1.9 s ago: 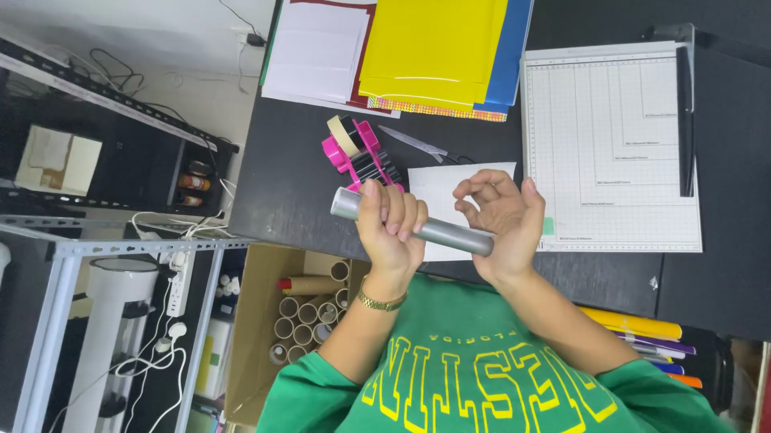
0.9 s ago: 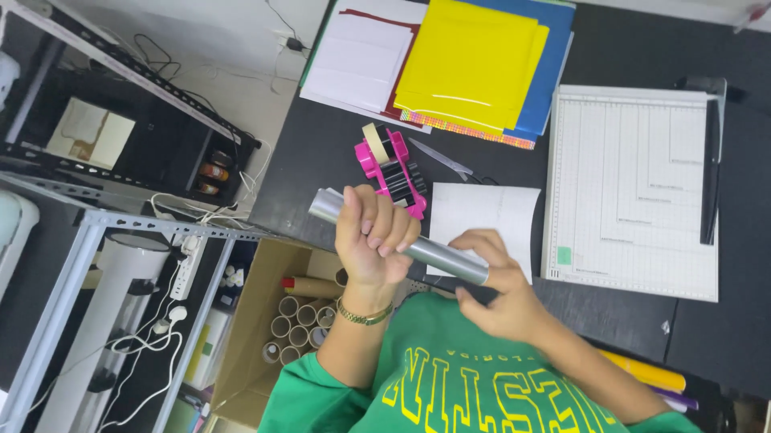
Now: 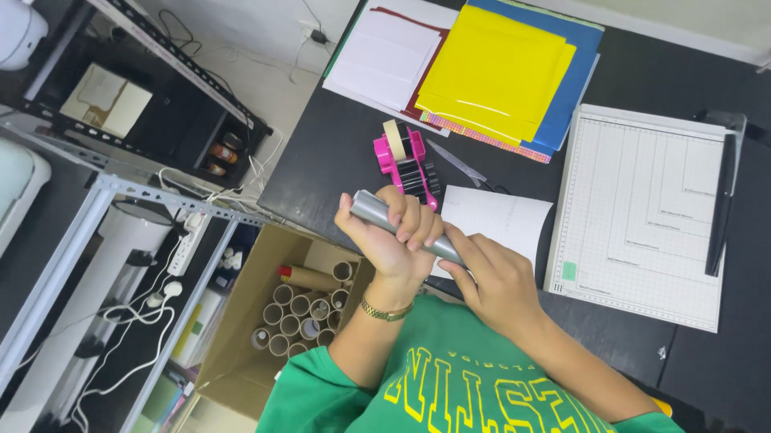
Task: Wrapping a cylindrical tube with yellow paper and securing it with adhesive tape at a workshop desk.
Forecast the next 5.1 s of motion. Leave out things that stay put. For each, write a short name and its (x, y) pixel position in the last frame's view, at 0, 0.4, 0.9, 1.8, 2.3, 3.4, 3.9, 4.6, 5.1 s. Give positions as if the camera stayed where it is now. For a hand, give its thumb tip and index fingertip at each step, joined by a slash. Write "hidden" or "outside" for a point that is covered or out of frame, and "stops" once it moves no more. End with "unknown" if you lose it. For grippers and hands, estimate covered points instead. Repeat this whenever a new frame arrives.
silver vinyl roll: (417, 236) (408, 271) (397, 323) (341, 241) (345, 238) (323, 242) (326, 244) (343, 262) (403, 291)
small piece of masking tape: hidden hidden hidden (375, 251) (367, 254) (341, 253) (345, 253) (344, 282) (392, 305)
left hand: (341, 194)/(389, 223) (340, 210)/(432, 219) (402, 328)/(422, 321) (360, 246)/(360, 240) (362, 249)/(360, 245) (353, 248)/(345, 243) (358, 249)/(347, 247) (368, 282)/(353, 254) (391, 351)/(410, 315)
right hand: (441, 262)/(445, 227) (447, 281)/(437, 260) (418, 307)/(400, 267) (378, 251)/(385, 245) (368, 253)/(365, 242) (339, 254)/(345, 247) (336, 253)/(349, 247) (342, 273)/(345, 237) (399, 316)/(387, 286)

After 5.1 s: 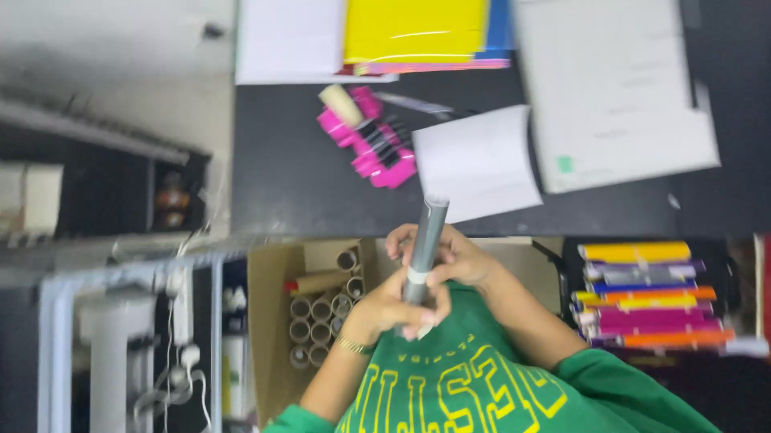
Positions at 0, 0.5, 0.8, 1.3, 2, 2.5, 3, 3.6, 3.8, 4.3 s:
silver vinyl roll: (423, 259) (669, 302) (652, 370) (649, 291) (634, 280) stops
silver vinyl sheet with white backing: (477, 164) (477, 164) (477, 164) (477, 164) (477, 164) (477, 164) (465, 158) (433, 174) (400, 219) (413, 253)
small piece of masking tape: (417, 277) (657, 302) hidden hidden hidden hidden hidden hidden hidden hidden
small piece of masking tape: (425, 330) (506, 298) (525, 319) (523, 314) (521, 307) (527, 266) (562, 182) stops
left hand: (438, 322)/(439, 278) (514, 286)/(513, 270) (527, 306)/(522, 292) unknown
right hand: (430, 285)/(403, 260) (670, 304)/(664, 297) (646, 368)/(664, 366) (627, 291)/(633, 282) (574, 282)/(569, 275) (531, 265)/(529, 266) (564, 181)/(563, 191) (525, 173)/(544, 157) (419, 224)/(413, 176) (416, 282)/(426, 250)

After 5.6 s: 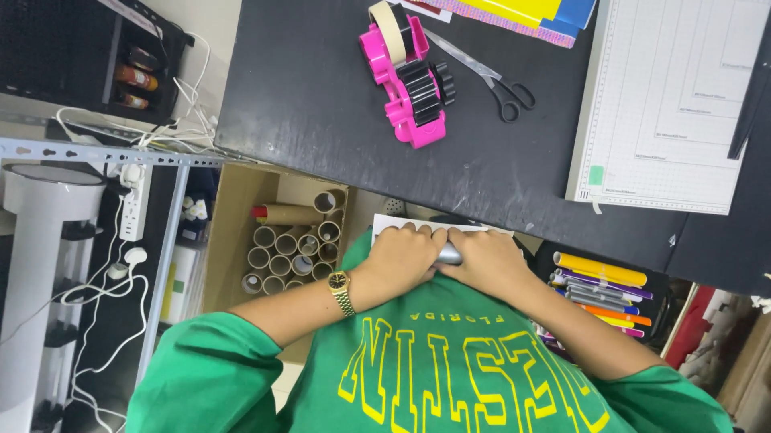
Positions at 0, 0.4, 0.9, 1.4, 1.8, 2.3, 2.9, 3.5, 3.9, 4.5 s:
silver vinyl sheet with white backing: (448, 248) (452, 259) (458, 257) (453, 248) (456, 238) (458, 229) (458, 220) (456, 214) (454, 217) (455, 198)
left hand: (428, 267)/(431, 243) (430, 271)/(433, 251) (441, 244)/(444, 249) (441, 237)/(441, 243) (451, 222)/(451, 229) (447, 210)/(446, 216) (442, 203)/(441, 210) (431, 211)/(427, 217) (432, 230)/(429, 223) (415, 184)/(414, 179)
right hand: (441, 269)/(456, 247) (441, 283)/(463, 270) (443, 277)/(457, 266) (447, 270)/(463, 256) (453, 254)/(468, 243) (461, 241)/(473, 227) (465, 232)/(470, 213) (469, 216)/(472, 211) (475, 211)/(476, 211) (474, 215)/(478, 207)

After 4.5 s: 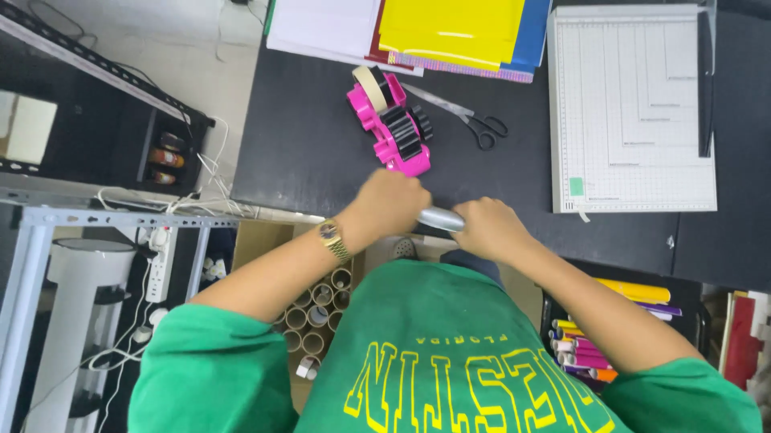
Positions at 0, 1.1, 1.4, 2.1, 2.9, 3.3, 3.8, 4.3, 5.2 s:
silver vinyl sheet with white backing: (441, 218) (379, 169) (344, 175) (367, 220) (407, 276) (426, 295) (418, 221) (432, 263) (447, 218)
left hand: (402, 208)/(401, 203) (365, 117)/(367, 157) (279, 118)/(305, 156) (416, 195)/(391, 217) (470, 281)/(440, 277) (436, 273)/(455, 276) (437, 223)/(418, 196) (452, 262)/(456, 259) (462, 228)/(453, 212)
right hand: (462, 232)/(465, 225) (406, 238)/(417, 237) (489, 154)/(444, 163) (459, 201)/(465, 161) (429, 259)/(449, 255) (445, 255)/(458, 251) (434, 166)/(452, 175) (457, 188)/(476, 201) (555, 161)/(495, 98)

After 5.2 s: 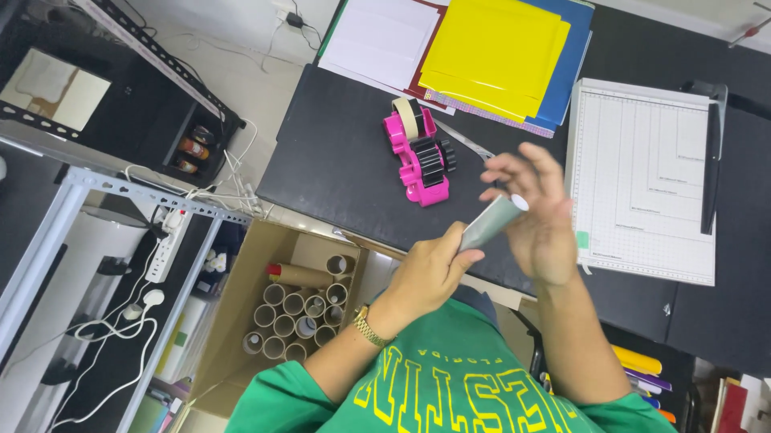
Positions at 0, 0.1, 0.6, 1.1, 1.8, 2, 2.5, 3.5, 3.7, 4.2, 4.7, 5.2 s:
silver vinyl sheet with white backing: (464, 244) (465, 252) (469, 252) (481, 290) (456, 258) (451, 249) (430, 219) (470, 268) (491, 278) (506, 271) (494, 234) (498, 227)
small piece of masking tape: (585, 268) (585, 268) (585, 268) (585, 268) (583, 268) (585, 265) (483, 190) (562, 157) (583, 137) (624, 148) (499, 242) (495, 237)
left hand: (477, 255)/(469, 241) (482, 262)/(471, 246) (490, 264)/(475, 245) (481, 287)/(484, 307) (461, 249)/(470, 266) (455, 238)/(467, 253) (449, 229)/(464, 230) (464, 278)/(458, 291) (482, 293)/(469, 302) (493, 289)/(477, 292) (484, 256)/(485, 250) (486, 250)/(486, 241)
right hand: (575, 205)/(526, 145) (619, 210)/(541, 135) (581, 205)/(558, 142) (495, 248)/(505, 266) (582, 265)/(577, 273) (583, 262)/(579, 267) (481, 230)/(485, 196) (538, 224)/(540, 206) (640, 198)/(583, 142) (659, 195)/(620, 144) (495, 246)/(498, 248) (487, 234)/(496, 242)

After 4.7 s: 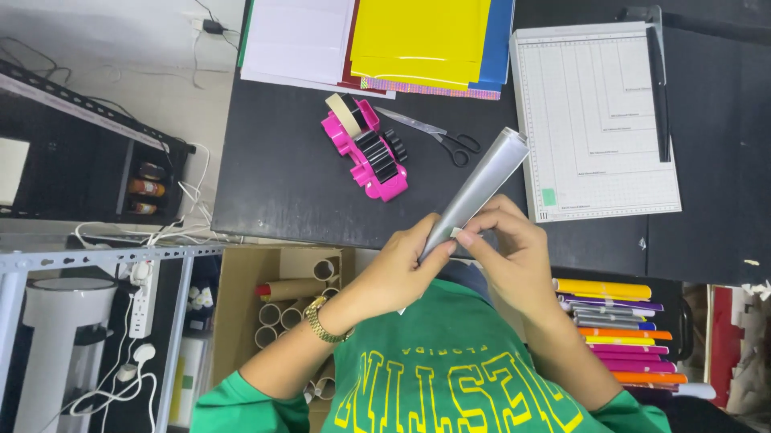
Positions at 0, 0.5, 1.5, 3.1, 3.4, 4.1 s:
silver vinyl sheet with white backing: (455, 220) (456, 213) (435, 230) (617, 349) (608, 338) (608, 338)
small piece of masking tape: (458, 233) (452, 229) (439, 238) hidden hidden hidden
left hand: (449, 247)/(450, 239) (449, 242)/(448, 231) (441, 253)/(442, 255) (464, 341)/(461, 310) (464, 329)/(470, 300) (485, 280)/(472, 229)
right hand: (456, 237)/(460, 237) (445, 227)/(456, 232) (436, 240)/(455, 232) (626, 337)/(619, 350) (615, 336)/(612, 349) (550, 355)/(544, 363)

